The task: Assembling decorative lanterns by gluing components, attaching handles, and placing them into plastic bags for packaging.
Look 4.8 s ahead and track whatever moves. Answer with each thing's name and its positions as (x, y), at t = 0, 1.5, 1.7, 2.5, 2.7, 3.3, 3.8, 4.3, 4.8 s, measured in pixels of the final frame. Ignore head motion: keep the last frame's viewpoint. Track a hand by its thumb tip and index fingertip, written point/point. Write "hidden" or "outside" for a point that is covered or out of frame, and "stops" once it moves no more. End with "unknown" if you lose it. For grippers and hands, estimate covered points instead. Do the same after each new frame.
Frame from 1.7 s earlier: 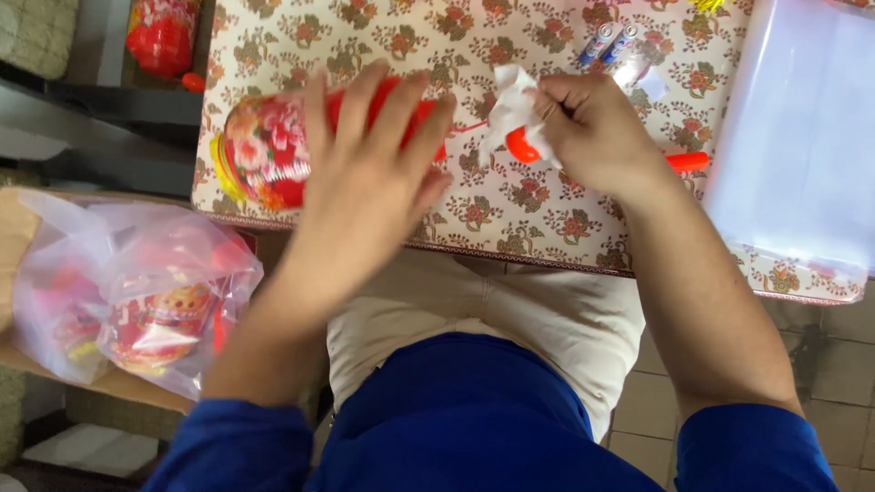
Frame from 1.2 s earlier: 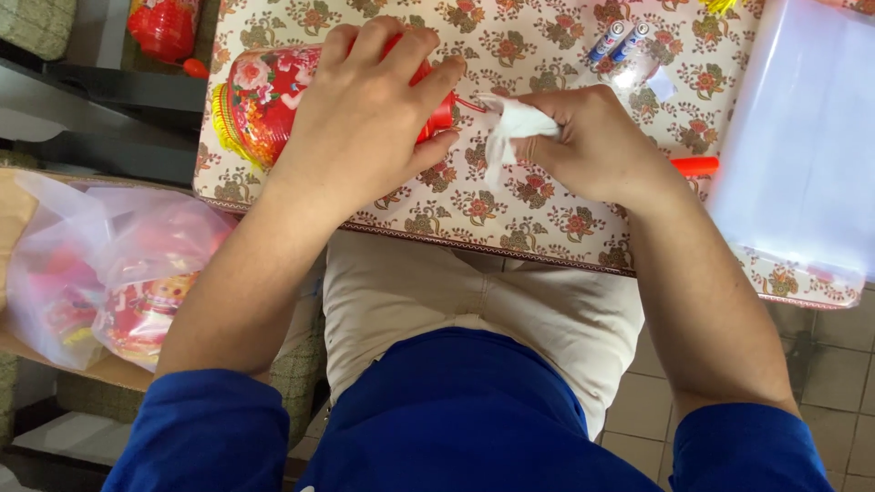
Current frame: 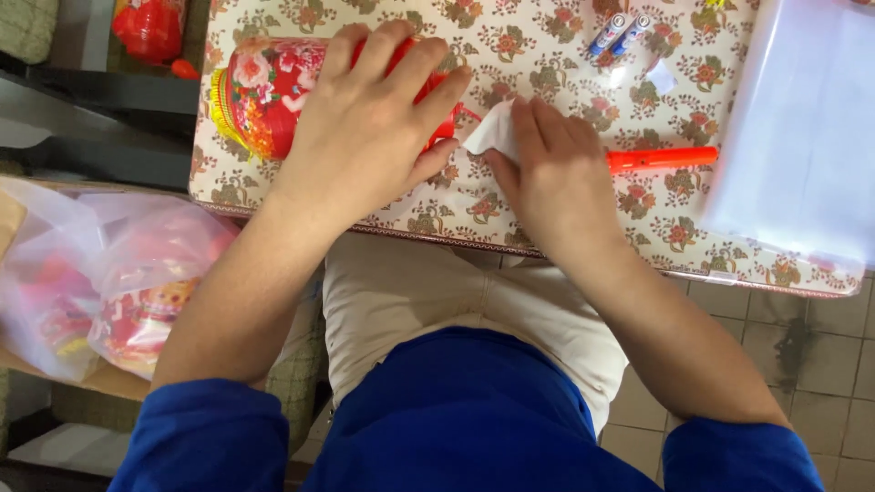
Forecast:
red decorated lantern with yellow tassel and handle: (328, 96) (358, 90) (366, 78) (463, 129) (473, 110) (521, 150) (507, 50) (471, 62) (456, 84)
white wiping tissue: (495, 131) (430, 113) (434, 105) (566, 106) (583, 100) (649, 4) (609, 49) (573, 114) (535, 130)
left hand: (452, 135)/(457, 67) (326, 105)/(262, 62) (380, 113)/(318, 50) (497, 200)/(378, 30) (514, 195)/outside (481, 254)/(537, 105) (525, 144)/outside (480, 149)/(425, 14) (444, 160)/(384, 63)
right hand: (489, 152)/(517, 103) (401, 167)/(435, 58) (413, 164)/(448, 49) (421, 255)/(514, 3) (433, 211)/outside (549, 182)/(523, 23) (497, 149)/outside (492, 166)/(499, 62) (459, 202)/(488, 100)

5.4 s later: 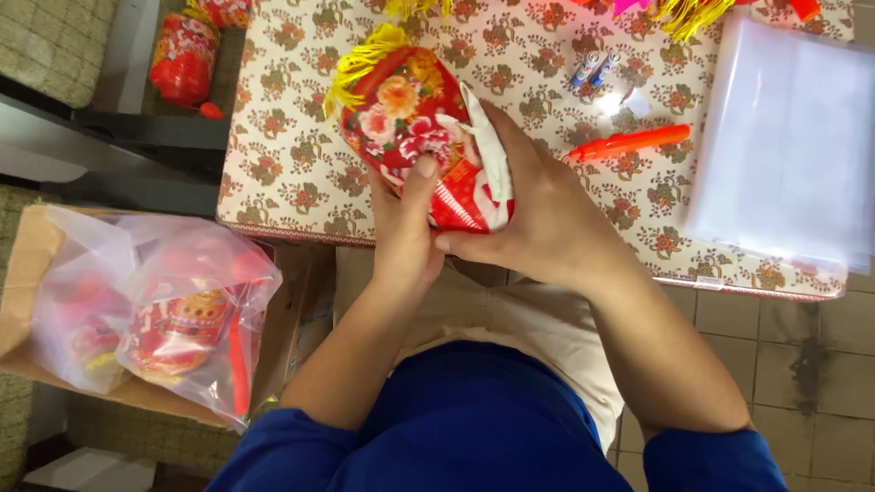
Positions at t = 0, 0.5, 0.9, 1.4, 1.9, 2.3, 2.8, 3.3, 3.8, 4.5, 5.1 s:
red decorated lantern with yellow tassel and handle: (427, 137) (430, 155) (410, 159) (445, 169) (436, 169) (415, 140) (439, 152) (449, 142) (404, 98) (386, 93) (402, 90)
white wiping tissue: (488, 153) (484, 169) (479, 162) (485, 140) (470, 120) (466, 149) (504, 166) (509, 113) (477, 86) (512, 116) (510, 116)
left hand: (428, 166)/(405, 121) (429, 184)/(398, 135) (381, 182)/(389, 131) (457, 206)/(444, 152) (416, 202)/(415, 143) (415, 192)/(378, 136) (435, 189)/(404, 135) (441, 166)/(408, 115) (429, 138)/(382, 78) (410, 146)/(373, 87) (415, 136)/(378, 81)
right hand: (438, 244)/(469, 102) (439, 244)/(456, 109) (444, 225)/(432, 125) (446, 217)/(456, 85) (462, 140)/(454, 79) (452, 228)/(452, 90) (456, 236)/(476, 113) (469, 178)/(455, 75) (453, 128)/(424, 65) (466, 132)/(453, 128) (445, 187)/(457, 68)

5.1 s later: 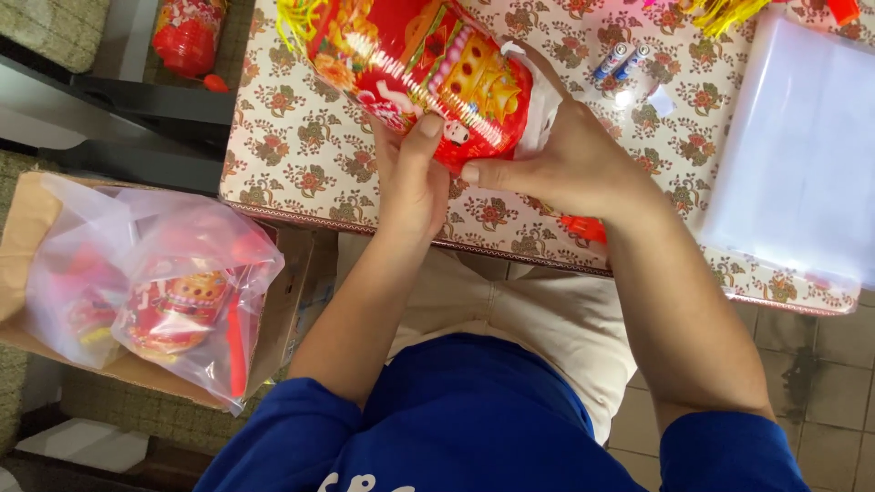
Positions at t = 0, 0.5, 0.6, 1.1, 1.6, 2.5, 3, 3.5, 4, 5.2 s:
red decorated lantern with yellow tassel and handle: (424, 71) (455, 97) (469, 101) (426, 93) (419, 89) (414, 132) (393, 123) (382, 145) stops
white wiping tissue: (539, 107) (531, 113) (523, 107) (439, 54) (457, 85) (602, 137) (581, 153) stops
clear plastic bag: (800, 148) (800, 148) (800, 148) (800, 148) (800, 148) (800, 148) (800, 148) (800, 148) (800, 148) (798, 166)
left hand: (435, 122)/(397, 60) (479, 153)/(436, 86) (489, 163)/(454, 99) (477, 138)/(410, 68) (389, 122)/(411, 67) (446, 205)/(373, 88) (404, 166)/(463, 131) (496, 245)/(461, 132) (519, 207)/(453, 123) (725, 210)/(730, 165)
right hand: (463, 178)/(484, 51) (511, 19)/(478, 87) (497, 7)/(457, 32) (436, 90)/outside (469, 45)/(449, 75) (590, 139)/(581, 94) (584, 174)/(601, 119) (717, 180)/(774, 145) (721, 196)/(781, 156) (696, 206)/(727, 180)

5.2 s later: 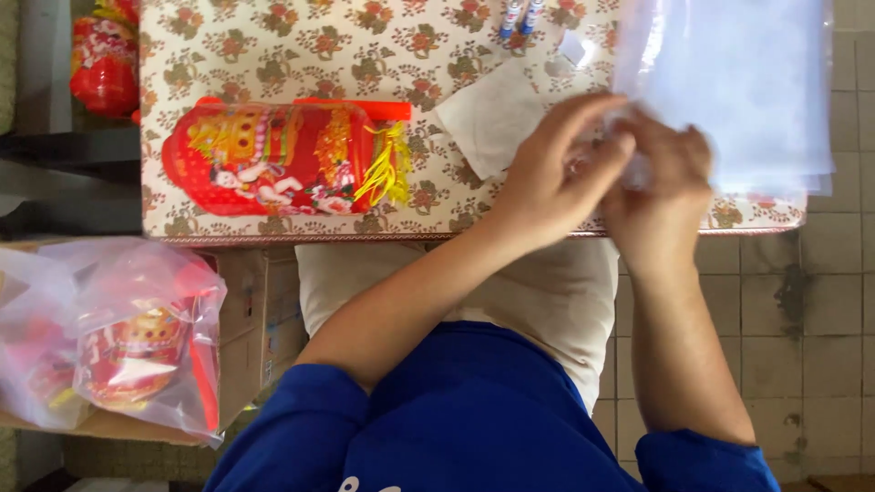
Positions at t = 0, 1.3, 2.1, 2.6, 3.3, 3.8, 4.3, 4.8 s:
clear plastic bag: (718, 85) (709, 108) (692, 104) (686, 108) (589, 191) (516, 204) (529, 203) (483, 223)
left hand: (627, 146)/(628, 98) (612, 142)/(615, 130) (588, 137)/(563, 168) (601, 153)/(568, 184) (518, 287)/(515, 296) (436, 284)/(424, 265) (428, 315)/(450, 305) (318, 322)/(310, 287)
right hand: (611, 147)/(633, 115) (664, 171)/(721, 132) (622, 189)/(706, 97) (654, 162)/(711, 90) (638, 153)/(709, 88) (613, 166)/(710, 102) (645, 246)/(652, 236) (600, 305)/(661, 240)

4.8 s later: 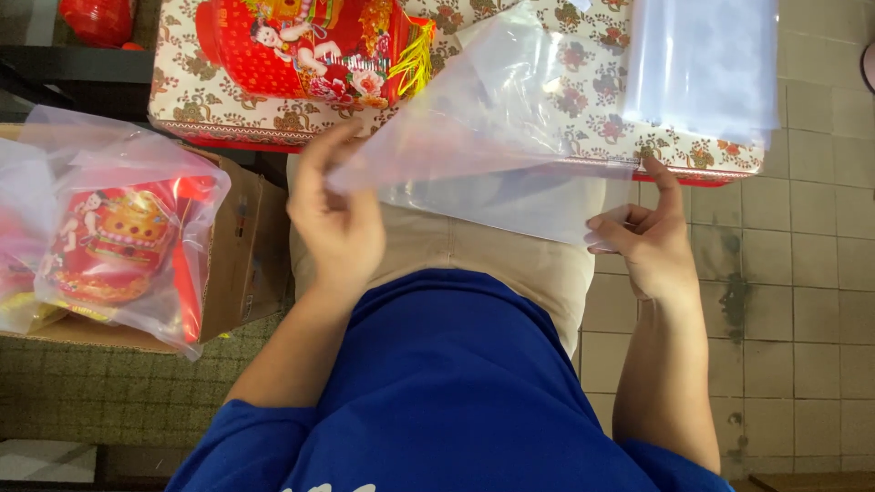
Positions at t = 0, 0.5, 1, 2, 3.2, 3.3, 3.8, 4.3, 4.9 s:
clear plastic bag: (492, 144) (479, 139) (475, 155) (421, 213) (527, 215) (530, 223) (507, 233) (433, 261) (454, 252)
left hand: (353, 161)/(348, 128) (316, 156)/(326, 134) (313, 152)/(316, 151) (329, 259)/(296, 269) (486, 237)/(476, 255) (502, 240)/(484, 263) (583, 400)/(569, 391) (609, 427)/(572, 417) (502, 373)/(565, 284)
right hand: (595, 225)/(649, 169) (625, 182)/(613, 179) (628, 205)/(622, 201) (535, 212)/(554, 202) (544, 252)/(547, 258) (548, 273)/(525, 259) (439, 208)/(417, 177) (316, 232)/(296, 222) (332, 204)/(310, 208)

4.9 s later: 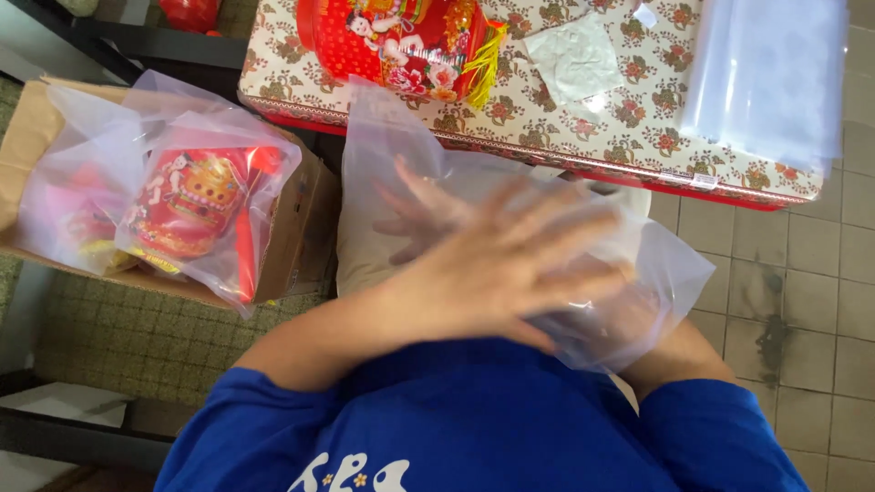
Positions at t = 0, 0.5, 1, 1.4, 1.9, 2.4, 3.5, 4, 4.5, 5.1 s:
red decorated lantern with yellow tassel and handle: (396, 41) (396, 41) (396, 41) (396, 41) (396, 41) (396, 41) (384, 24) outside (677, 50) (648, 150)
clear plastic bag: (506, 239) (482, 230) (480, 230) (461, 230) (456, 225) (446, 228) (417, 221) (404, 152) (435, 151) (468, 187)
left hand: (544, 359)/(624, 270) (522, 269)/(549, 229) (472, 252)/(512, 213) (440, 201)/(452, 166) (428, 196)/(438, 173) (437, 218)/(439, 184) (368, 176)/(377, 161) (354, 107)/(355, 141) (392, 101)/(391, 129) (432, 145)/(444, 127)
right hand: (403, 176)/(372, 185) (423, 199)/(390, 189) (447, 223)/(418, 212) (554, 281)/(505, 227) (560, 229)/(543, 228) (526, 187)/(532, 212) (438, 109)/outside (590, 79)/outside (685, 154)/(755, 6) (691, 220)/(680, 90)

